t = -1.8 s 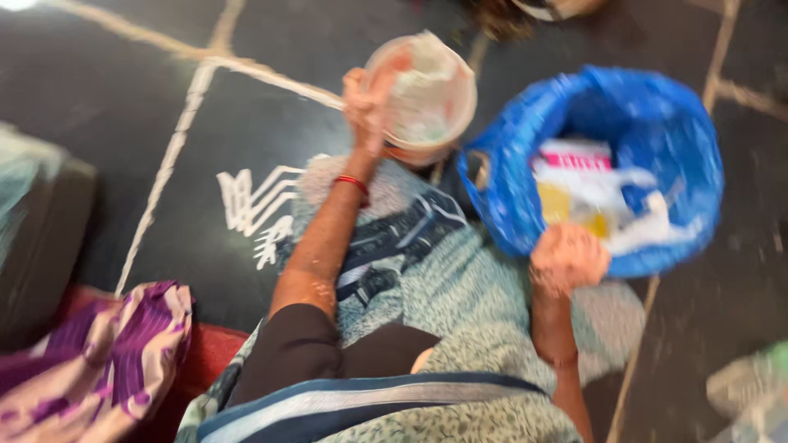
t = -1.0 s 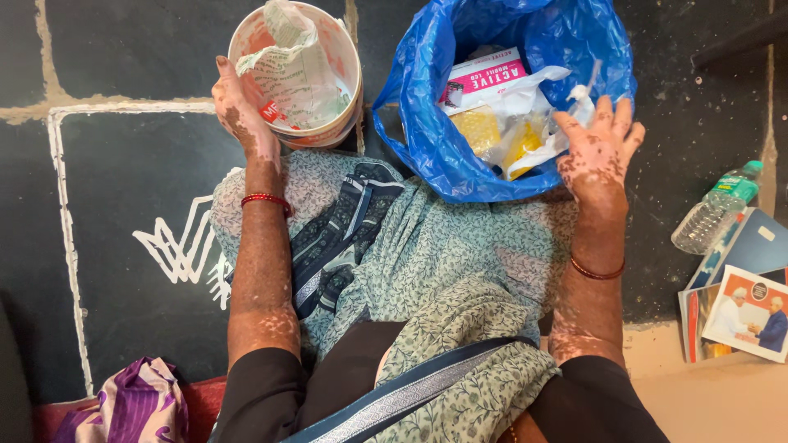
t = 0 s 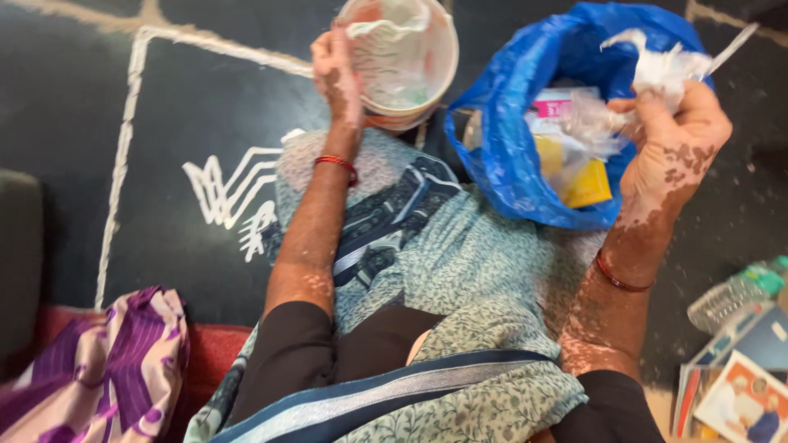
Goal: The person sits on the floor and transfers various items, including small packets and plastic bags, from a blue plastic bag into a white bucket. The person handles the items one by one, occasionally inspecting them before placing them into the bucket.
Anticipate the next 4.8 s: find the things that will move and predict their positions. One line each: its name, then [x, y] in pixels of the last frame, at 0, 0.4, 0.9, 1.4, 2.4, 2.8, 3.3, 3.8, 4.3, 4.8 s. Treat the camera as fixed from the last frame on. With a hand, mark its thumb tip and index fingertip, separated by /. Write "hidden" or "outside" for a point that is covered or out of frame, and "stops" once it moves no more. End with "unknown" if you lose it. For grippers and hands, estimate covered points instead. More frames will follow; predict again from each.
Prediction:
crumpled white plastic wrapper: [659, 76] [401, 23] [392, 54] [384, 82] [384, 82] [384, 82] [384, 82] hidden hidden hidden
clear plastic bag: [560, 160] [560, 160] [560, 160] [561, 169] [563, 183] [627, 151] [535, 65] [401, 62] [397, 56] [398, 79]
left hand: [335, 29]/[340, 36] [348, 25]/[334, 28] [350, 27]/[335, 29] [345, 27]/[339, 29] [344, 41]/[345, 43] [346, 41]/[347, 44] [349, 38]/[357, 42] [332, 32]/[344, 36] [333, 36]/[344, 38] [339, 43]/[349, 44]
right hand: [644, 86]/[646, 80] [404, 70]/[407, 42] [390, 105]/[387, 100] [437, 32]/[425, 15] [557, 187]/[559, 170] [644, 149]/[644, 132] [574, 58]/[584, 34] [397, 107]/[390, 102] [391, 105]/[381, 86] [585, 50]/[578, 39]

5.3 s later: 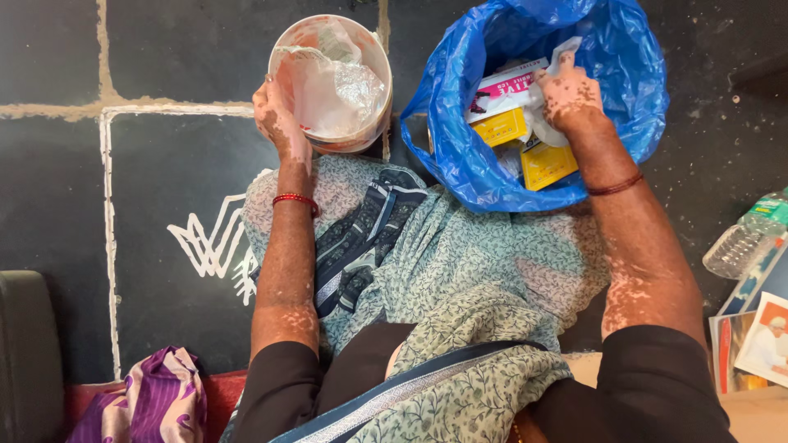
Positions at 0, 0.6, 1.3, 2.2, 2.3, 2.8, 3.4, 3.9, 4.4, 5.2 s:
white paper scrap: [550, 84] [516, 25] hidden [328, 108] [328, 108] [328, 108] [328, 108] [328, 108] [328, 108] hidden
pink and white Active packet: [506, 89] [506, 89] [506, 89] [504, 95] [497, 98] [507, 86] [518, 103] [568, 81] [304, 72] [322, 120]
left hand: [266, 80]/[275, 77] [266, 79]/[275, 76] [248, 72]/[266, 75] [256, 80]/[274, 83] [256, 80]/[275, 83] [259, 82]/[275, 89] [255, 84]/[268, 86] [246, 81]/[259, 80] [234, 77]/[249, 73] [251, 74]/[256, 74]
right hand: [546, 103]/[539, 77] [530, 43]/[534, 21] [345, 132]/[345, 128] [521, 93]/[528, 71] [523, 107]/[517, 81] [540, 71]/[538, 67] [546, 78]/[543, 74] [623, 56]/[624, 43] [358, 56]/[342, 47] [343, 98]/[330, 88]

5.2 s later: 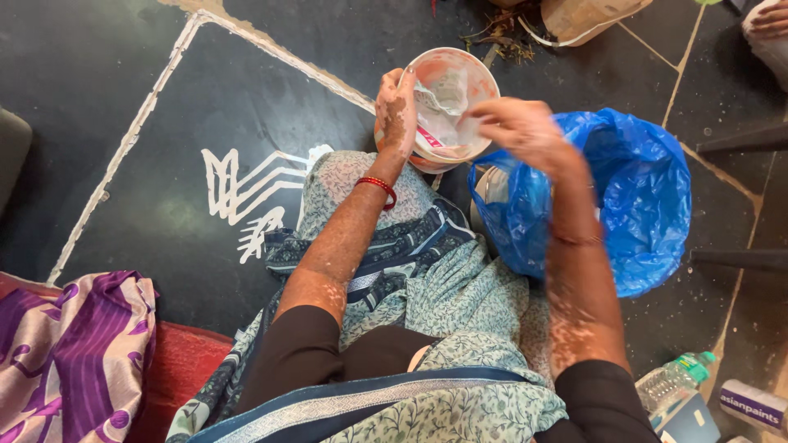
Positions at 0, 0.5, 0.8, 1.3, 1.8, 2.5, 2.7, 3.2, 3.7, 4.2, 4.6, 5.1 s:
white and orange bucket: [449, 108] [445, 113] [436, 110] [434, 112] [447, 117] [446, 110] [444, 109] [447, 112] [442, 114] [451, 126] [442, 121] [443, 119]
yellow packet: hidden [548, 204] [540, 204] [545, 203] [626, 213] [501, 81] [508, 76] [481, 101] [465, 125] [473, 124] stops
white tape roll: hidden hidden hidden hidden [559, 216] [559, 216] [559, 216] [559, 216] [559, 216] [559, 216] [529, 222] [562, 196]
left hand: [409, 70]/[402, 72] [399, 80]/[404, 76] [391, 80]/[394, 75] [390, 81]/[393, 77] [476, 140]/[470, 96] [476, 138]/[449, 114] [476, 138]/[448, 113] [477, 143]/[451, 112] [467, 141]/[449, 112] [442, 95]/[426, 71] [425, 90]/[409, 78] [424, 89]/[410, 78]
right hand: [486, 132]/[477, 118] [553, 211]/[559, 199] [532, 218]/[552, 190] [559, 211]/[575, 197] [648, 223]/[669, 201] [514, 94]/[517, 73] [536, 84]/[537, 67] [501, 85]/[501, 69] [467, 106]/[468, 95] [602, 156]/[613, 154] [531, 235]/[552, 187] [581, 194]/[583, 188]

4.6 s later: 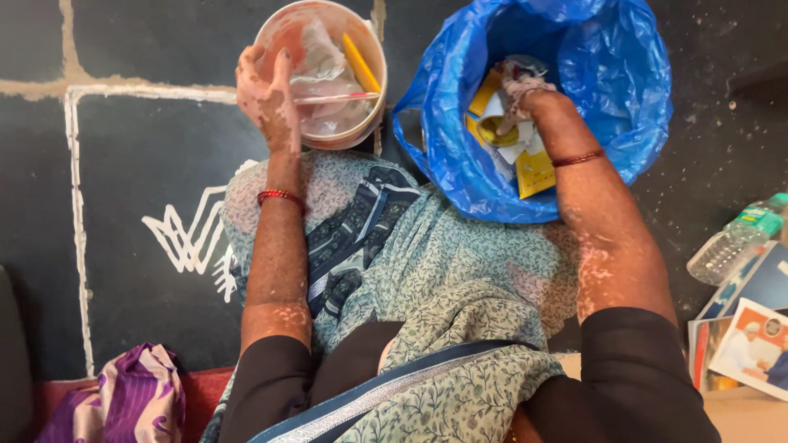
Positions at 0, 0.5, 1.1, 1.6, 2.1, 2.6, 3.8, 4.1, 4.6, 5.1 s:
white and orange bucket: [320, 74] [319, 72] [321, 72] [317, 74] [316, 71] [319, 70] [303, 68] [303, 62] [322, 63] [317, 60]
yellow packet: [536, 172] [536, 172] [536, 172] [536, 172] [536, 172] [536, 172] [536, 172] [536, 172] [536, 172] [522, 145]
white tape roll: [497, 121] [511, 83] [491, 96] stops
crumpled white tissue: [522, 138] [522, 138] [522, 138] [524, 124] [521, 84] [527, 69] [318, 35] [334, 29] [313, 60] [313, 60]
left hand: [282, 51]/[260, 45] [278, 51]/[260, 46] [277, 51]/[260, 46] [277, 53]/[259, 49] [280, 52]/[261, 48] [282, 48]/[265, 45] [223, 31]/[261, 26] [237, 24]/[256, 25] [240, 39]/[268, 31] [232, 34]/[261, 34]
right hand: [505, 134]/[510, 69] [525, 72]/[532, 60] [521, 109]/[535, 96] [528, 114]/[535, 93] [535, 83]/[538, 34] [559, 52]/[566, 39] [288, 59]/[277, 44] [297, 66]/[287, 54] [413, 54]/[398, 31] [532, 118]/[533, 104]

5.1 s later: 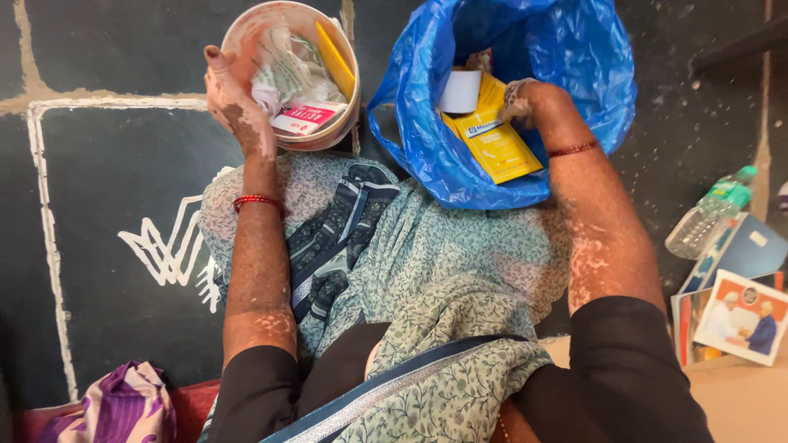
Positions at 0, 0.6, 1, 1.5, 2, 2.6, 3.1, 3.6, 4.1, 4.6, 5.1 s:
white and orange bucket: [291, 75] [300, 74] [292, 72] [293, 72] [291, 72] [282, 84] [282, 84] [282, 84] [282, 84] [273, 79] [270, 81]
yellow packet: [497, 144] [505, 135] [545, 79] [370, 61] [329, 44] [310, 75] stops
left hand: [205, 55]/[234, 54] [215, 51]/[229, 47] [286, 58]/[248, 28] [342, 104]/[345, 58] [346, 100]/[332, 52] [259, 42]/[236, 20] [265, 47]/[226, 34] [202, 71]/[187, 47] [265, 99]/[187, 96] [211, 94]/[221, 96] [211, 94]/[215, 102]
right hand: [505, 118]/[505, 105] [509, 135]/[502, 105] [571, 98]/[589, 34] [439, 28]/outside [344, 9]/outside [348, 89]/[356, 47] [325, 105]/[340, 47] [326, 99]/[325, 58] [379, 229]/[384, 208] [381, 200]/[388, 194] [379, 201]/[386, 195]

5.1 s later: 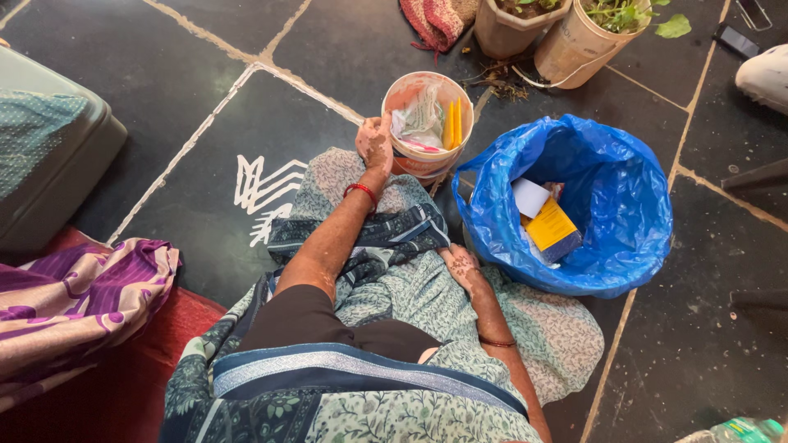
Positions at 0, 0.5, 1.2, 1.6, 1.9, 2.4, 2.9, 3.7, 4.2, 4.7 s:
white and orange bucket: [426, 123] [430, 129] [425, 129] [424, 131] [425, 131] [425, 130] [427, 130] [428, 130] [398, 86] [311, 59]
left hand: [388, 113]/[383, 121] [393, 118]/[387, 124] [390, 121]/[385, 132] [388, 122]/[384, 133] [389, 121]/[384, 132] [388, 120]/[385, 131] [398, 127]/[389, 120] [397, 132]/[385, 134] [346, 99]/[342, 103] [252, 91]/[248, 96]
right hand: [439, 249]/[445, 252] [443, 227]/[438, 222] [437, 269]/[441, 257] [435, 269]/[442, 259] [438, 270]/[444, 260] [438, 269]/[444, 256] [440, 266]/[441, 258] [445, 267]/[447, 261] [444, 265]/[446, 261] [420, 261]/[428, 254]

